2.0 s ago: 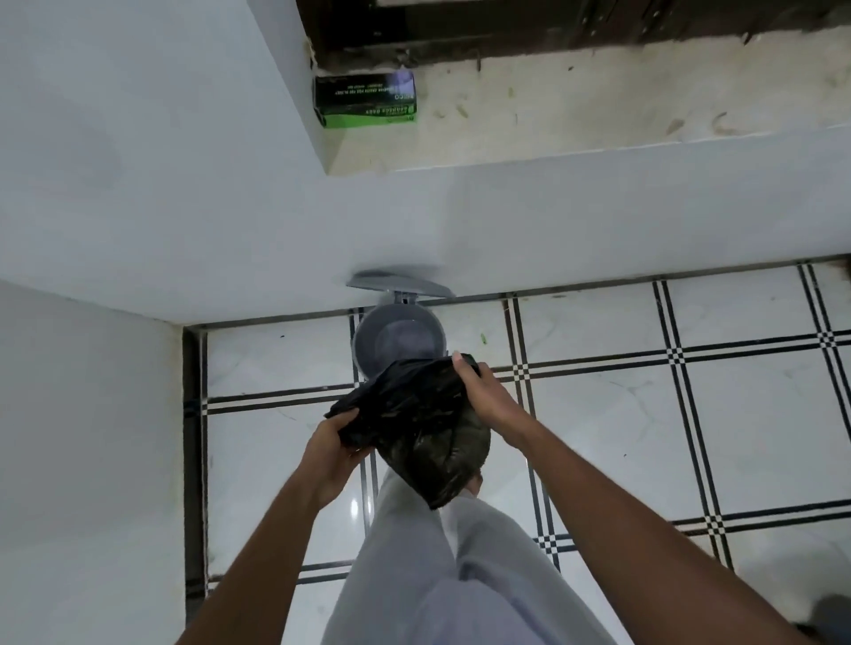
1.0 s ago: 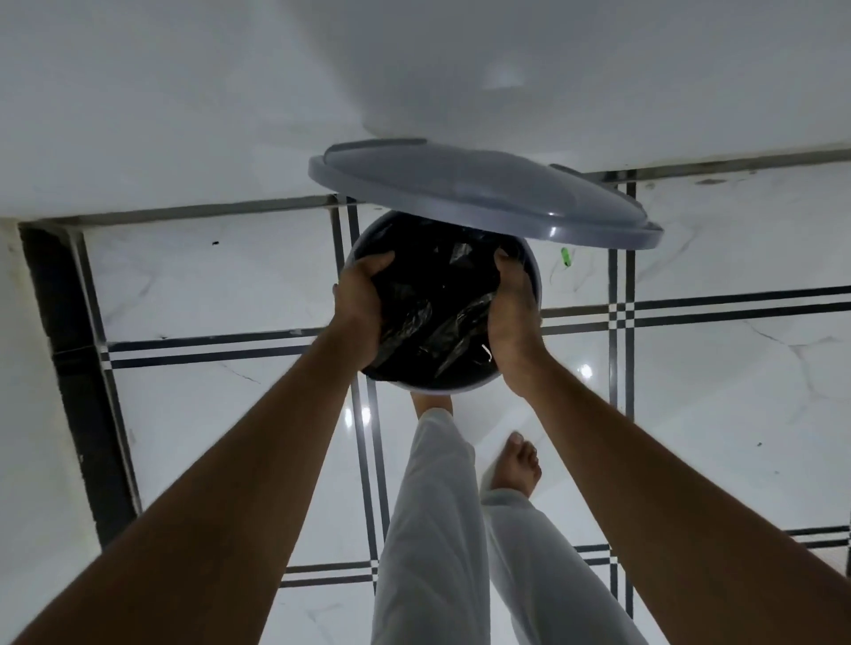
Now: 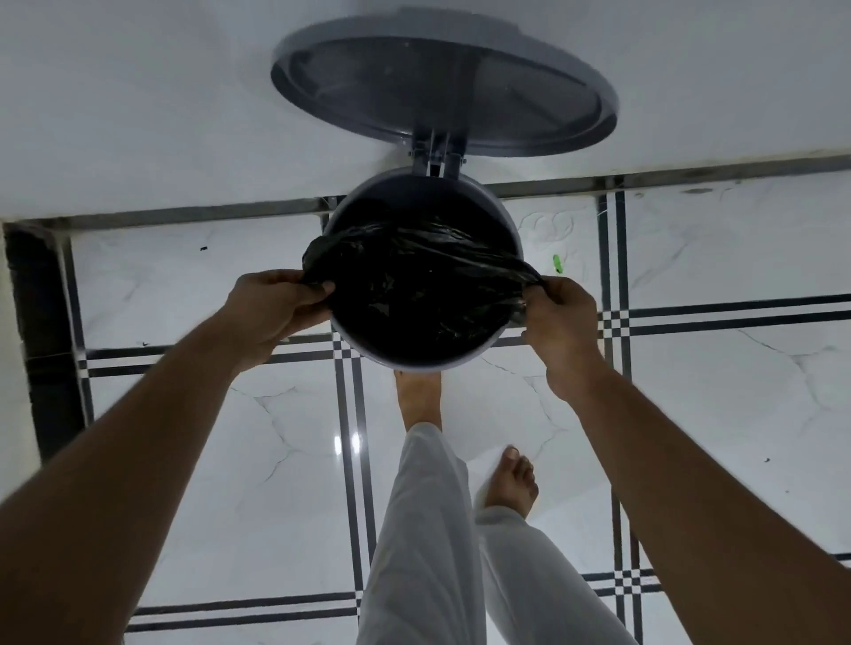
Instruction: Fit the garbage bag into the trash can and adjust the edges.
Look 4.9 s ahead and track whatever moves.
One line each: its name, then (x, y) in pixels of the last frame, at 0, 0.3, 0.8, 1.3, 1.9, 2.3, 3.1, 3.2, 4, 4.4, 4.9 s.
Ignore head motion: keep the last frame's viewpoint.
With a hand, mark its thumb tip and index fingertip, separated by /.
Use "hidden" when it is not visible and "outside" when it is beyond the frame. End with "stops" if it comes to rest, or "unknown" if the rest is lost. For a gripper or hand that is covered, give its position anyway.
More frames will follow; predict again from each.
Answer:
black garbage bag: (423, 286) (415, 281) (417, 280) (424, 219) (422, 234) (422, 247) (416, 272) (415, 270) (410, 266) (413, 268) (406, 268)
left hand: (331, 290)/(328, 282) (301, 273)/(314, 266) (271, 228)/(286, 218) (321, 152)/(329, 159) (323, 240)/(329, 246) (321, 258)/(323, 261) (329, 344)/(315, 333) (329, 337)/(311, 327) (335, 266)/(301, 260) (305, 259)/(314, 273) (294, 286)/(312, 285)
right hand: (527, 290)/(518, 289) (512, 272)/(524, 276) (562, 229)/(538, 237) (558, 186)/(543, 191) (526, 246)/(513, 271) (518, 301)/(514, 309) (488, 353)/(483, 351) (489, 350)/(484, 348) (489, 273)/(509, 258) (493, 277)/(495, 261) (496, 274)/(503, 253)

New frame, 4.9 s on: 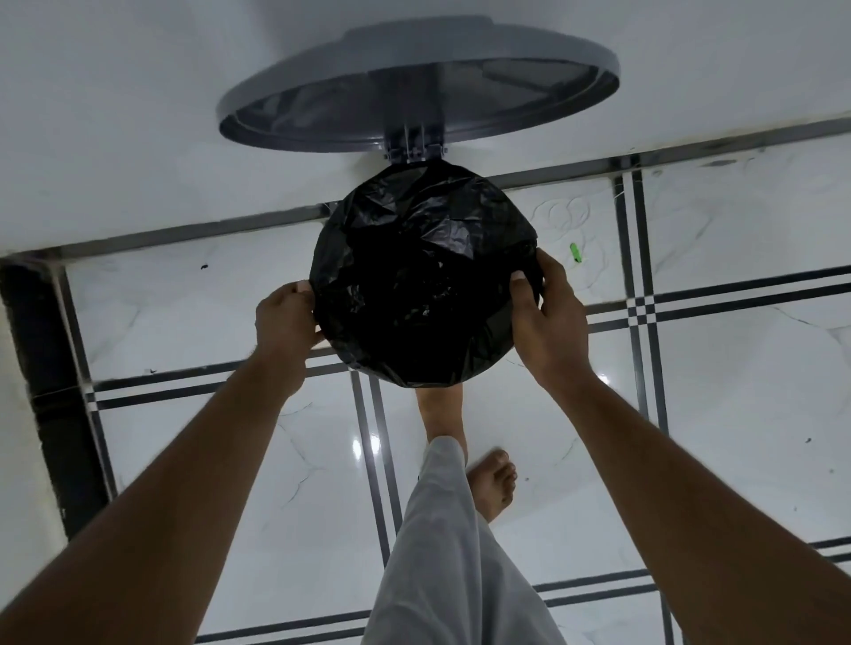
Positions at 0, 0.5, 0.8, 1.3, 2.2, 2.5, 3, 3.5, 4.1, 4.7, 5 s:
black garbage bag: (425, 274) (422, 262) (424, 262) (428, 263) (429, 264) (428, 257) (428, 241) (432, 270) (430, 268) (418, 273) (418, 281)
left hand: (305, 303)/(325, 300) (437, 316)/(423, 303) (440, 278)/(435, 277) (461, 264)/(402, 251) (443, 287)/(424, 272) unknown

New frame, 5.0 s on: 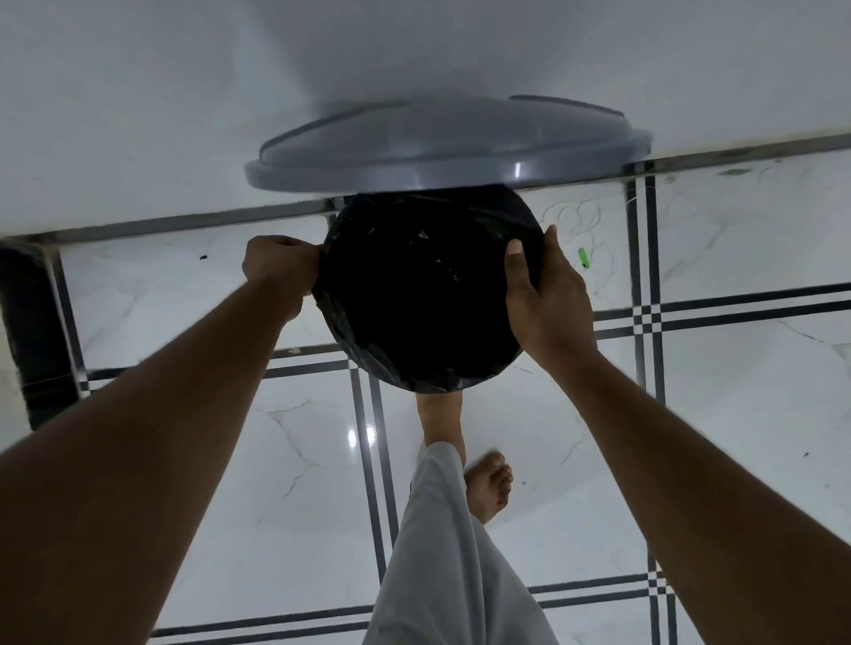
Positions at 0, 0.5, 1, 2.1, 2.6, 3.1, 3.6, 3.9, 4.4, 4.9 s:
gray trash can lid: (448, 146) (448, 146) (448, 146) (448, 146) (448, 146) (448, 146) (448, 146) (448, 146) (454, 58) (440, 278)
left hand: (317, 266)/(317, 258) (308, 302)/(307, 303) (388, 385)/(391, 372) (333, 193)/(349, 210) (381, 177)/(388, 184) (392, 169)/(386, 191) (374, 162)/(368, 187) (350, 241)/(352, 243) outside (340, 120)/(332, 255)
right hand: (516, 238)/(545, 225) (576, 310)/(551, 322) (505, 369)/(495, 363) (511, 193)/(521, 189) (492, 196)/(502, 182) (483, 187)/(497, 175) (481, 175)/(505, 161) (508, 225)/(506, 214) outside (634, 111)/(579, 193)

